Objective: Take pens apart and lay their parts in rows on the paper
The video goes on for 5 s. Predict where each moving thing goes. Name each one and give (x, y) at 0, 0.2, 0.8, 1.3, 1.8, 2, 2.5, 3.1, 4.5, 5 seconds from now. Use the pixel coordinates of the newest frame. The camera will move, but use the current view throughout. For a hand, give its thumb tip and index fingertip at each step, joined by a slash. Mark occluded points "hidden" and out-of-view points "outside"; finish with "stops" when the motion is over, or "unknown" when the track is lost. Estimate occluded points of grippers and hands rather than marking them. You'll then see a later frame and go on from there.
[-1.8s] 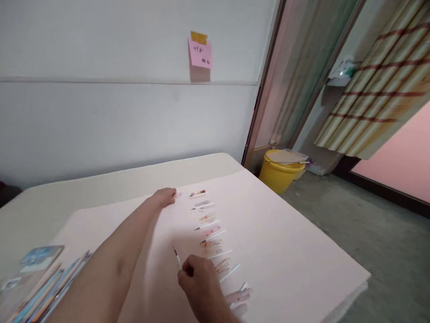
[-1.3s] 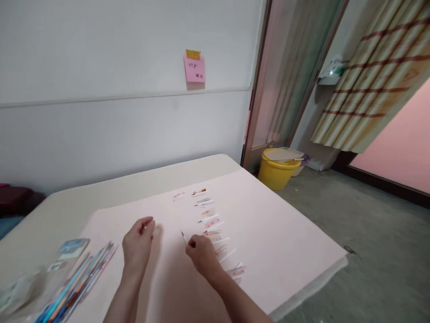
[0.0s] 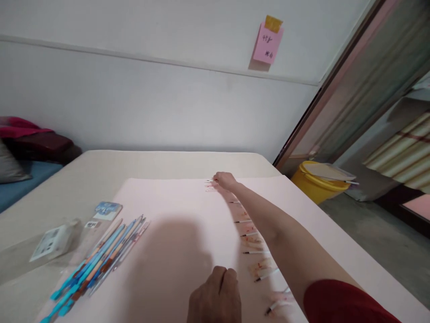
translucent pale pen barrel: hidden hidden hidden hidden hidden hidden hidden hidden (137, 242) (184, 290)
left hand: (225, 280)/(234, 279) (224, 279)/(234, 282) (225, 280)/(232, 286) (218, 287)/(229, 293) (217, 292)/(229, 298) (213, 292)/(228, 300) (204, 302)/(209, 295) outside/(188, 311) (137, 252)/(130, 255) (187, 294)/(183, 271)
right hand: (216, 184)/(216, 181) (214, 184)/(214, 181) (215, 188)/(214, 183) (209, 192)/(212, 189) (211, 192)/(210, 190) (217, 193)/(211, 189) (215, 173)/(199, 164) (171, 294)/(162, 267) (193, 319)/(185, 315) (199, 310)/(199, 305)

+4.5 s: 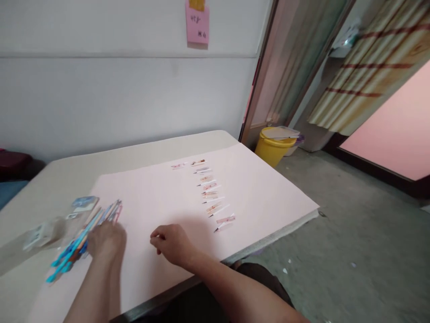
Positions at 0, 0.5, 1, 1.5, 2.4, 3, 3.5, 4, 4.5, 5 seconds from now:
translucent pale pen barrel: (114, 217) (146, 227) (146, 211) (145, 215) (142, 216) stops
left hand: (116, 223)/(112, 227) (148, 227)/(146, 219) (148, 210)/(152, 207) (147, 211)/(148, 214) (146, 212)/(147, 207) (143, 214)/(145, 205) (142, 216)/(142, 205) (141, 215)/(141, 205) (142, 214)/(143, 207) (141, 215)/(143, 210)
right hand: (155, 240)/(151, 241) (157, 234)/(160, 233) (159, 222)/(159, 231) (152, 225)/(155, 233) (157, 222)/(156, 235) stops

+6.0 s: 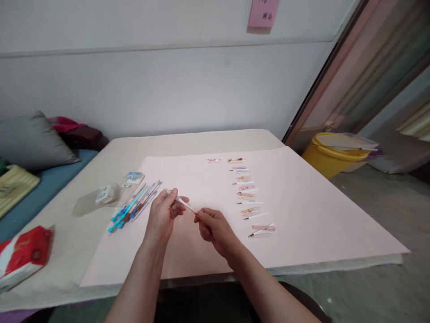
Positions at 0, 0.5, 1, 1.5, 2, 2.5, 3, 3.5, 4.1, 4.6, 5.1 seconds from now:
translucent pale pen barrel: (177, 198) (178, 198) (187, 197) (191, 199) (193, 199) (196, 197) (191, 195) (190, 195) (186, 195) (168, 190) (186, 196)
pink pen cap: hidden (202, 208) (219, 207) (222, 207) (224, 207) (226, 205) (225, 205) (226, 204) (222, 206) (202, 217) hidden
left hand: (179, 189)/(177, 195) (176, 191)/(175, 193) (189, 193)/(188, 195) (194, 195)/(192, 197) (195, 197)/(193, 198) (197, 197)/(196, 196) (189, 195)/(189, 192) (190, 194)/(190, 192) (186, 193)/(186, 194) (162, 190)/(162, 190) (180, 195)/(181, 194)
right hand: (199, 211)/(198, 222) (207, 207)/(203, 207) (210, 206)/(208, 201) (211, 206)/(211, 203) (212, 206)/(213, 203) (215, 204)/(218, 202) (216, 204)/(218, 202) (217, 204)/(219, 201) (213, 206)/(215, 202) (203, 220)/(203, 217) (211, 201)/(209, 196)

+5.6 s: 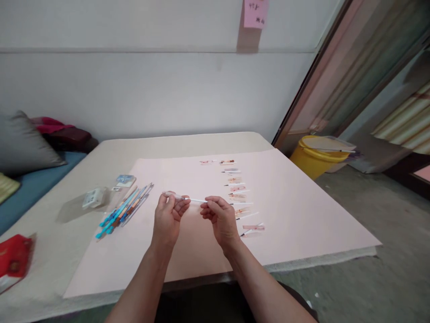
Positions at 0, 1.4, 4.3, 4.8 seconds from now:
right hand: (209, 203)/(207, 199) (198, 210)/(195, 217) (280, 261)/(275, 249) outside

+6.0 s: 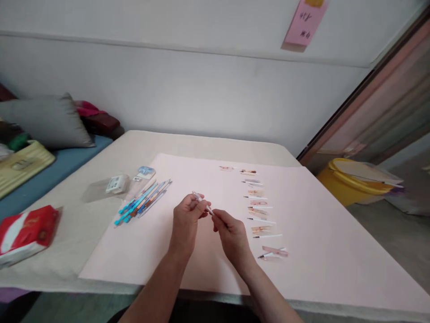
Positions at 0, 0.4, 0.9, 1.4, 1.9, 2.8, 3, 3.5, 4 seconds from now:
white pen refill: hidden hidden hidden hidden (213, 212) (229, 201) (227, 203) stops
left hand: (207, 200)/(205, 198) (201, 197)/(200, 193) (198, 196)/(197, 191) (208, 200)/(208, 194) (205, 198)/(204, 193) (203, 207)/(203, 210) stops
right hand: (216, 216)/(210, 216) (220, 216)/(215, 219) (219, 216)/(214, 218) (219, 214)/(217, 223) (219, 215)/(217, 225) (239, 211)/(238, 220) (239, 212)/(236, 220) stops

